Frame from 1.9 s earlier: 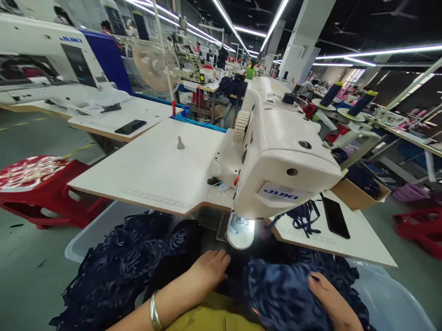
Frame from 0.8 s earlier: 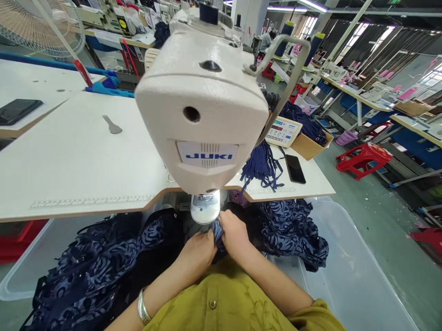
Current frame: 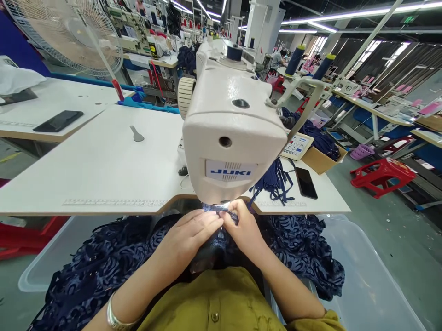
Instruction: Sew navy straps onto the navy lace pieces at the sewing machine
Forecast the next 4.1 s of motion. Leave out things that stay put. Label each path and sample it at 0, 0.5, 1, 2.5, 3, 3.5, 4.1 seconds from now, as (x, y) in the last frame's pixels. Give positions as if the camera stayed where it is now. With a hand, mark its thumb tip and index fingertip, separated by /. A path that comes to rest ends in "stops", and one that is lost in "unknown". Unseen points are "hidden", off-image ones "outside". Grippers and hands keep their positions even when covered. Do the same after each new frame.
navy lace garment piece: (221, 234) (226, 231) (227, 228) (227, 226) (224, 229) stops
left hand: (206, 231)/(224, 219) (207, 227)/(222, 215) (208, 226)/(220, 212) (218, 229)/(221, 212) (210, 234)/(223, 218) (209, 232)/(222, 215) (203, 232)/(216, 215)
right hand: (224, 212)/(226, 212) (230, 200)/(227, 196) (230, 198)/(226, 196) (230, 200)/(231, 203) (230, 202)/(231, 203) (231, 202)/(231, 203) (230, 199)/(228, 199)

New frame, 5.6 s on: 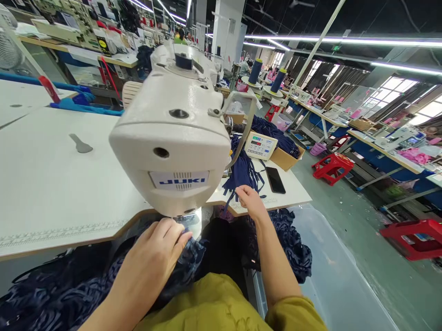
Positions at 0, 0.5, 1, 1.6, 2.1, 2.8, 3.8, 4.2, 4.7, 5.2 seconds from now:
navy lace garment piece: (188, 259) (189, 259) (183, 257) (183, 258) (185, 261) (187, 261) (192, 255) (192, 256) (193, 257) (197, 253)
navy strap: (233, 195) (207, 211) (204, 212) (210, 205) (216, 206) hidden hidden hidden hidden hidden
left hand: (186, 238)/(186, 233) (187, 249)/(194, 236) (183, 249)/(195, 235) (181, 249)/(189, 234) (186, 249)/(198, 235) (188, 241)/(198, 228) (194, 238)/(194, 223) (191, 241)/(190, 224) (194, 242)/(196, 225) (196, 236)/(196, 220)
right hand: (237, 189)/(241, 197) (204, 213)/(209, 217) (198, 218)/(200, 216) (197, 218)/(203, 220) (196, 219)/(200, 222) (195, 206)/(196, 212) (193, 205)/(189, 209) (194, 206)/(188, 211) (194, 204)/(189, 210) (195, 202)/(190, 203)

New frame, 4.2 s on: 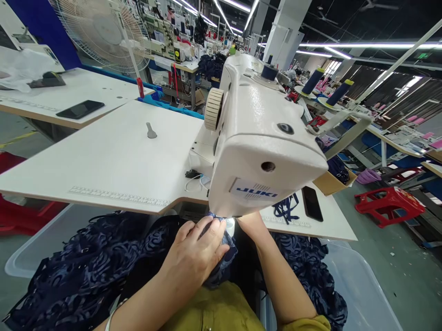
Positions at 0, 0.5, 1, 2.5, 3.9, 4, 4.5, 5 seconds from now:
navy lace garment piece: (225, 257) (227, 259) (231, 256) (227, 258) (231, 251) (232, 251) (236, 241) (241, 240)
left hand: (226, 242)/(227, 224) (228, 244)/(233, 228) (232, 239)/(234, 223) (225, 244)/(235, 228) (226, 241)/(234, 226) (228, 240)/(234, 225) (227, 239)/(229, 224) (245, 261)/(231, 226)
right hand: (229, 206)/(223, 209) (231, 204)/(225, 209) (231, 203)/(226, 202) (235, 241)/(231, 249) (236, 217)/(237, 217) (236, 217)/(237, 217) (253, 226)/(253, 229) (270, 234)/(278, 244)

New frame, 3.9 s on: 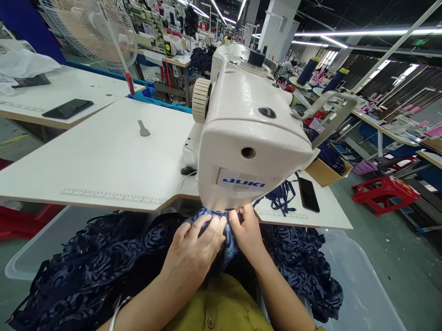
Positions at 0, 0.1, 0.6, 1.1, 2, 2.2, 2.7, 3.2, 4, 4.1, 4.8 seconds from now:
navy lace garment piece: (227, 244) (228, 244) (232, 234) (237, 233) (217, 223) (217, 220) (217, 219) (216, 218) (215, 219) (215, 219) (220, 218)
left hand: (222, 235)/(229, 220) (223, 234)/(229, 219) (222, 233)/(224, 218) (241, 253)/(227, 220) (198, 236)/(217, 223) (204, 238)/(224, 225) (205, 240)/(223, 225) (204, 237)/(224, 224) (202, 239)/(217, 223) (201, 239)/(217, 223) (206, 237)/(222, 224)
right hand: (232, 211)/(233, 211) (232, 211)/(233, 211) (249, 219)/(249, 222) (266, 226)/(274, 236) (231, 219)/(233, 214) (234, 217)/(229, 212) (231, 213)/(224, 217) (231, 211)/(228, 221) (230, 211)/(230, 223) (230, 210)/(229, 223) (234, 211)/(232, 208)

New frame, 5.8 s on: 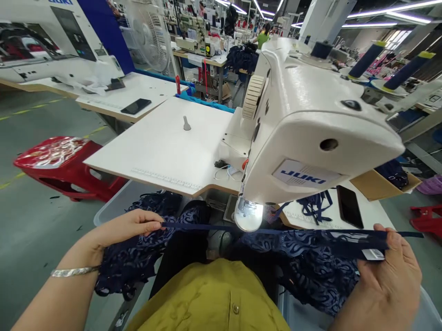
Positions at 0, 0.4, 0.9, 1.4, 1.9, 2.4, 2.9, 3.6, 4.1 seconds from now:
navy lace garment piece: (297, 250) (283, 241) (245, 252) (250, 250) (251, 249) (250, 254) (251, 245) (253, 253) (250, 254)
navy strap: (200, 226) (178, 187) (249, 226) hidden hidden hidden hidden (271, 234) (261, 228)
left hand: (162, 226)/(162, 232) (148, 181)/(148, 186) (248, 228)/(246, 232) (239, 237)/(249, 229) (246, 240)/(251, 230) (247, 243)/(249, 239) (246, 243)/(250, 232) (252, 246)/(246, 253) (250, 248)/(249, 247)
right hand: (386, 231)/(390, 234) (332, 221)/(333, 221) (255, 235)/(249, 226) (258, 239)/(249, 223) (262, 236)/(254, 232) (257, 246)/(251, 236) (259, 233)/(255, 238) (256, 237)/(255, 237) (255, 239)/(251, 242)

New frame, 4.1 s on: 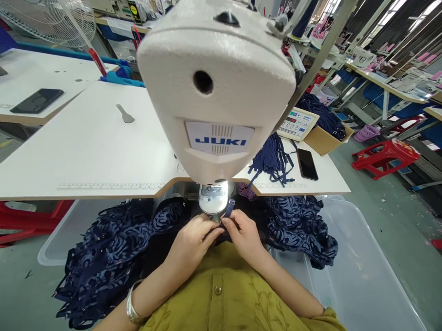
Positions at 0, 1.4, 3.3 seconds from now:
navy lace garment piece: (222, 235) (183, 225) (207, 197)
navy strap: (230, 208) (247, 228) (221, 192)
left hand: (220, 230)/(221, 229) (223, 232)/(223, 227) (220, 209)/(222, 193)
right hand: (224, 220)/(222, 224) (228, 230)/(230, 234) (225, 175)/(218, 171)

